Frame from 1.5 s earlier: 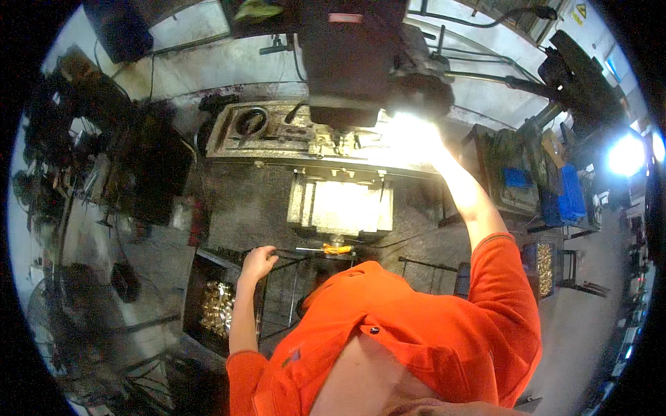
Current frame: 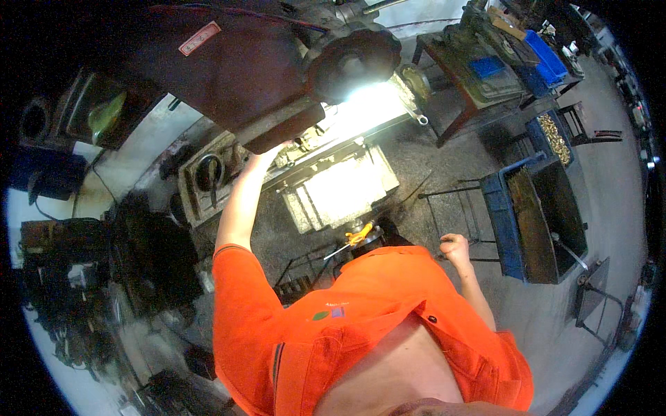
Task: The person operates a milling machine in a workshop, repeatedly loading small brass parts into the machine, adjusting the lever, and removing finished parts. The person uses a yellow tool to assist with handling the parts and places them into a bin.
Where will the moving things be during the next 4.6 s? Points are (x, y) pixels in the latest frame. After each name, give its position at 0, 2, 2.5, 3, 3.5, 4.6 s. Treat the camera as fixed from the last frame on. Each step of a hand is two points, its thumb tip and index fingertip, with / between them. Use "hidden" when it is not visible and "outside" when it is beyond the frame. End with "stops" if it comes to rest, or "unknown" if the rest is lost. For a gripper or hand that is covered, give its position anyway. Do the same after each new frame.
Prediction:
yellow air blow gun: (357, 236) (357, 236) (357, 236) (357, 236) (357, 236) (375, 160)
small brass part: hidden (301, 140) (308, 182) (392, 221) (551, 194) hidden
left hand: (287, 128)/(287, 127) (309, 147)/(299, 144) (317, 189)/(309, 183) (395, 235)/(394, 228) (336, 241)/(332, 229) (270, 206)/(270, 204)
right hand: (443, 246)/(443, 239) (443, 263)/(442, 254) (421, 237)/(417, 229) (399, 241)/(389, 232) (552, 196)/(549, 192) (393, 186)/(394, 176)

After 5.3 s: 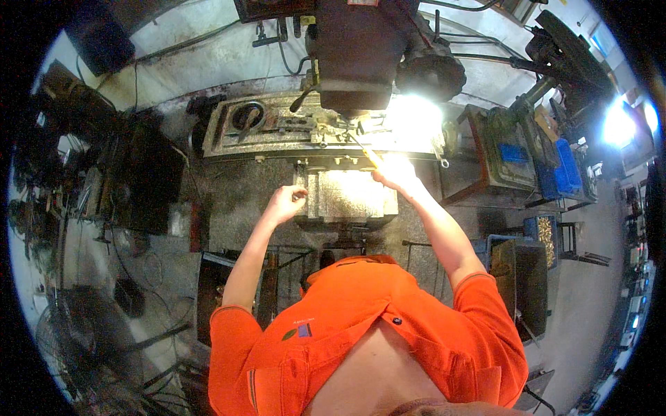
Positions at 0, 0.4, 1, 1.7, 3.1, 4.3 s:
yellow air blow gun: (373, 158) (381, 220) (372, 232) (346, 233) stops
left hand: (303, 200)/(306, 193) (314, 197)/(317, 190) (337, 213)/(338, 206) (338, 236)/(333, 231) (212, 278)/(215, 278) (352, 137)/(347, 134)
right hand: (375, 175)/(383, 169) (390, 232)/(385, 223) (385, 247)/(383, 241) (413, 281)/(401, 276) (412, 257)/(404, 250) (407, 298)/(405, 288)

